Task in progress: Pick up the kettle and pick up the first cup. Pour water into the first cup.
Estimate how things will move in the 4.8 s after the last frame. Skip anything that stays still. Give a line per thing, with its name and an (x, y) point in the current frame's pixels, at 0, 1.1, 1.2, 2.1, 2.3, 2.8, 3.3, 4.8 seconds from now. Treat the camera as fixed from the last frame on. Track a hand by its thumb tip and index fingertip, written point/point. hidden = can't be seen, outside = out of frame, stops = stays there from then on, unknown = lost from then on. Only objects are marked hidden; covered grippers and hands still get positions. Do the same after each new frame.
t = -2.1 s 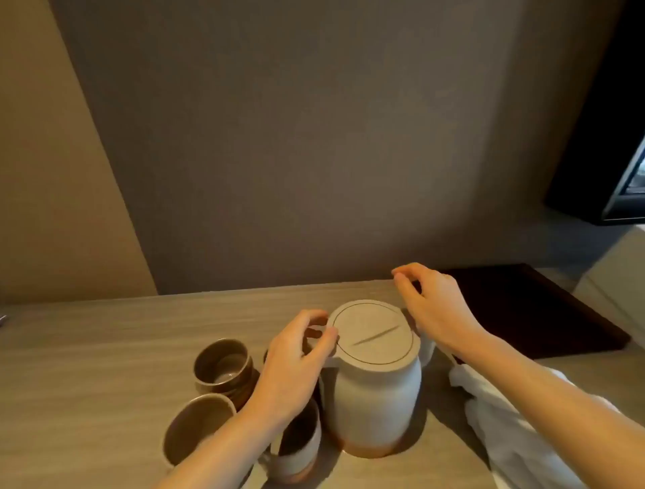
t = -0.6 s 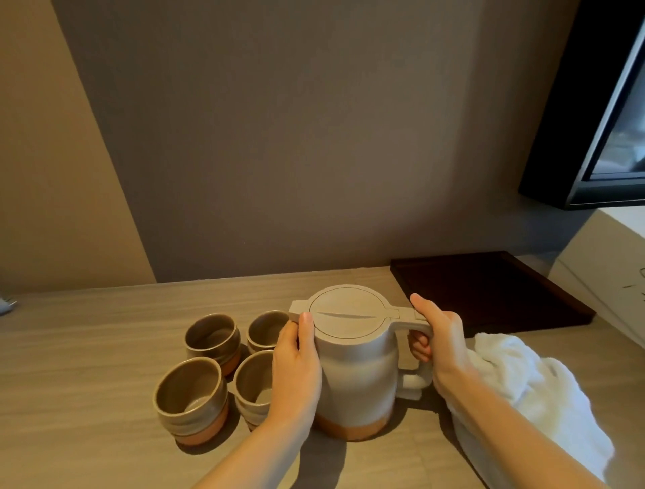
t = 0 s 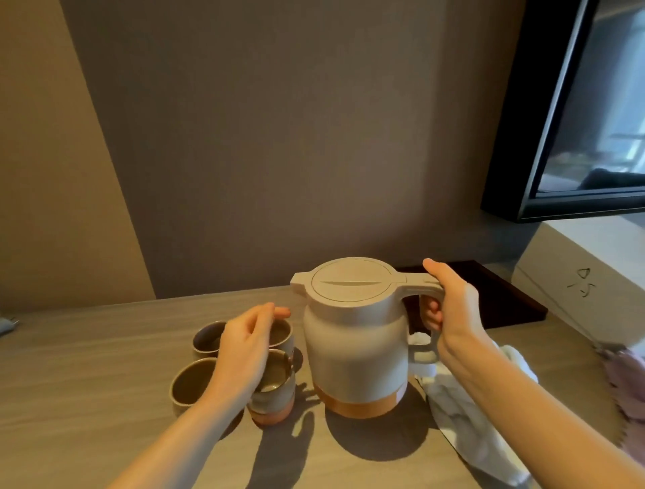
beige kettle with orange base: (358, 341) (375, 362) (376, 363) (369, 389) (368, 397) (368, 409) (369, 413) (374, 415)
ceramic cup with orange base: (271, 386) (280, 384) (278, 381) (257, 372) (257, 370) (259, 379) (263, 383) (268, 396)
left hand: (270, 303)/(290, 310) (307, 394)/(268, 354) (306, 392)/(265, 353) (288, 395)/(253, 330) (289, 400)/(256, 329) (292, 408)/(263, 336) (294, 413)/(265, 339) (305, 421)/(269, 356)
right hand: (426, 261)/(419, 288) (437, 273)/(430, 301) (439, 272)/(432, 300) (419, 276)/(421, 310) (410, 281)/(414, 317) (400, 291)/(398, 322) (398, 293)/(396, 325) (390, 297)/(395, 331)

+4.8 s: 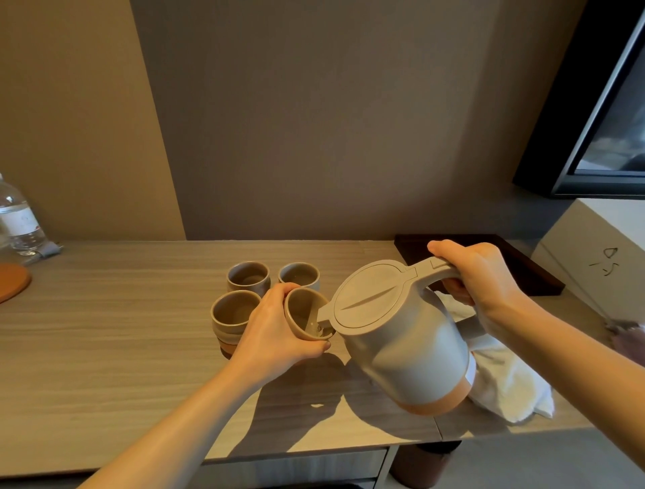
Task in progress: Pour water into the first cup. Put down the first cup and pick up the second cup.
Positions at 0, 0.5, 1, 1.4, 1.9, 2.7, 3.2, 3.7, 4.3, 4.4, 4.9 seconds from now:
beige kettle with orange base: (403, 341) (404, 338) (402, 338) (402, 337) (400, 335) (395, 331) (389, 326) (391, 316) (388, 319) (387, 319) (381, 325)
left hand: (336, 345)/(306, 287) (336, 345)/(304, 290) (336, 344)/(300, 295) (336, 349)/(297, 299) (335, 347)/(294, 301) (333, 344)/(290, 302) (334, 328)/(291, 289) (335, 319)/(290, 292) (326, 318)/(277, 293) (325, 319)/(274, 288) (271, 316)/(254, 288)
right hand: (428, 243)/(427, 275) (427, 239)/(425, 271) (422, 238)/(423, 271) (419, 238)/(422, 271) (418, 235)/(418, 265) (411, 235)/(411, 264) (425, 239)/(421, 265) (438, 238)/(435, 264) (436, 243)/(435, 270) (436, 243)/(436, 270) (430, 244)/(427, 273)

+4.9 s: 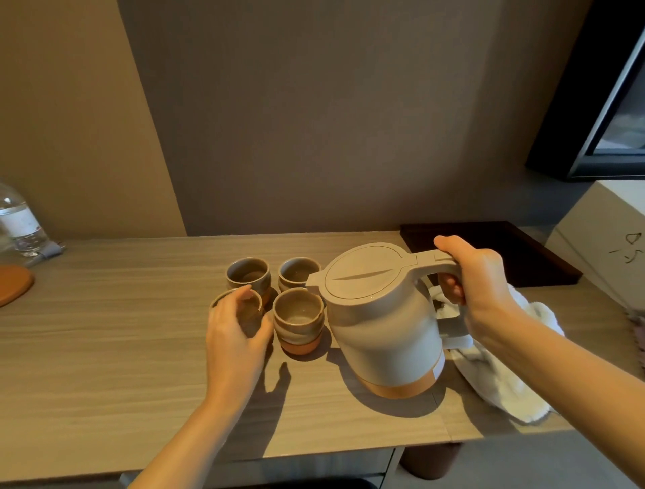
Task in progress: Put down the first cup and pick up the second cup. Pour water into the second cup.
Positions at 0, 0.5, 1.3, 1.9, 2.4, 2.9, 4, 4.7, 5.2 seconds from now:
beige kettle with orange base: (384, 324) (375, 324) (376, 319) (378, 330) (384, 355) (389, 358) (392, 364) stops
ceramic cup with orange base: (242, 315) (237, 319) (225, 320) (256, 320) (272, 330) (278, 340) (281, 353) (283, 359) (284, 361)
left hand: (270, 316)/(252, 287) (262, 325)/(216, 297) (257, 324)/(216, 289) (289, 344)/(253, 284) (303, 360)/(271, 292) (308, 373)/(279, 304) (314, 384)/(283, 317) (316, 387)/(283, 322) (318, 387)/(284, 325)
right hand: (436, 237)/(433, 268) (427, 233)/(425, 264) (434, 218)/(434, 252) (431, 214)/(440, 256) (416, 243)/(417, 279) (403, 245)/(409, 281) (396, 250)/(409, 289) (394, 252)/(407, 289) (393, 251)/(405, 284)

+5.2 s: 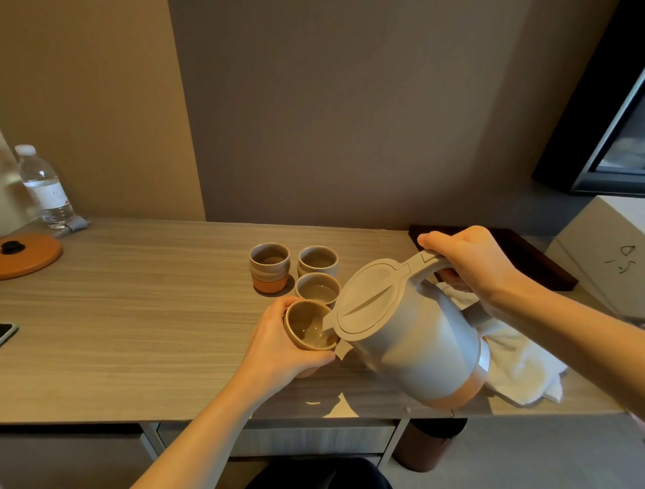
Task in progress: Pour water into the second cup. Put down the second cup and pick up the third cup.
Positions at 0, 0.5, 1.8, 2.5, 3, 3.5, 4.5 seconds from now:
beige kettle with orange base: (412, 336) (413, 335) (412, 336) (412, 336) (403, 321) (399, 302) (398, 304)
ceramic cup with orange base: (309, 332) (311, 335) (311, 340) (312, 341) (308, 318) (283, 295) (268, 296)
left hand: (339, 356)/(310, 301) (341, 358)/(309, 304) (342, 362)/(307, 311) (343, 362)/(307, 312) (337, 332)/(301, 288) (312, 303)/(274, 266) (292, 302)/(254, 274)
right hand: (417, 238)/(424, 269) (418, 236)/(425, 269) (419, 239)/(430, 274) (419, 240)/(427, 274) (439, 231)/(441, 261) (454, 221)/(451, 247) (443, 227)/(438, 250)

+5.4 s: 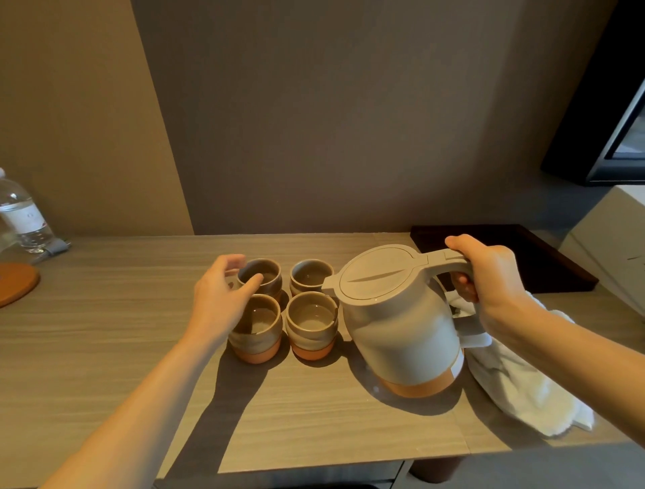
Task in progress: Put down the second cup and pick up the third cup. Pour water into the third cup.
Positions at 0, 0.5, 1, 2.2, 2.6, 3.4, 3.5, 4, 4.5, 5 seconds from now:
beige kettle with orange base: (399, 323) (408, 309) (414, 307) (416, 313) (409, 325) (419, 353) (421, 355) (425, 359) (430, 362) (431, 365)
ceramic cup with orange base: (310, 276) (310, 276) (317, 278) (284, 264) (274, 314) (304, 329) (306, 332) (314, 337) (317, 346) (318, 352)
left hand: (261, 272)/(244, 255) (332, 281)/(297, 253) (335, 286)/(301, 268) (310, 255)/(268, 228) (308, 320)/(263, 271) (339, 360)/(305, 287) (343, 364)/(310, 291) (345, 372)/(316, 300) (347, 379)/(319, 306) (350, 388)/(320, 314)
right hand: (447, 236)/(442, 264) (454, 228)/(450, 254) (459, 230)/(452, 253) (483, 215)/(478, 248) (473, 217)/(469, 251) (446, 241)/(448, 279) (444, 240)/(448, 281) (436, 243)/(443, 284) (433, 245)/(439, 280) (426, 250)/(435, 287)

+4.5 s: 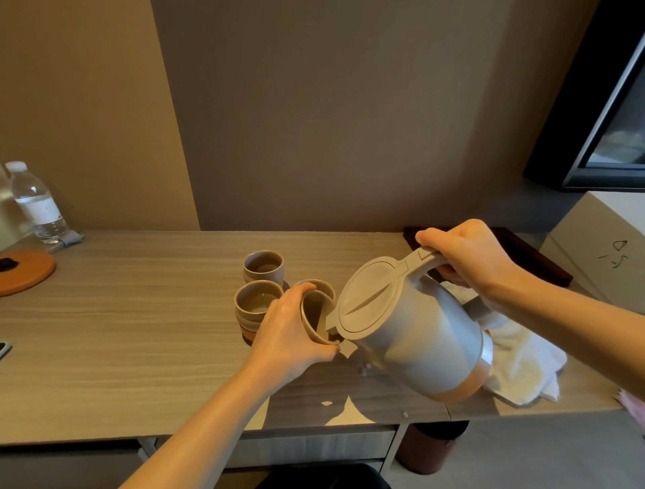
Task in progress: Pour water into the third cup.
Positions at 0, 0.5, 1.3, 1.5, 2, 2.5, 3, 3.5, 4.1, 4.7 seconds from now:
ceramic cup with orange base: (317, 320) (318, 325) (318, 330) (318, 331) (318, 336) (317, 339) (316, 342) stops
left hand: (343, 349)/(320, 286) (346, 356)/(320, 293) (348, 359)/(322, 302) (349, 360)/(321, 304) (349, 361)/(318, 306) (348, 364)/(316, 311) (348, 363)/(313, 313) stops
right hand: (418, 231)/(423, 262) (413, 236)/(419, 268) (409, 238)/(417, 268) (409, 236)/(418, 267) (406, 234)/(420, 266) stops

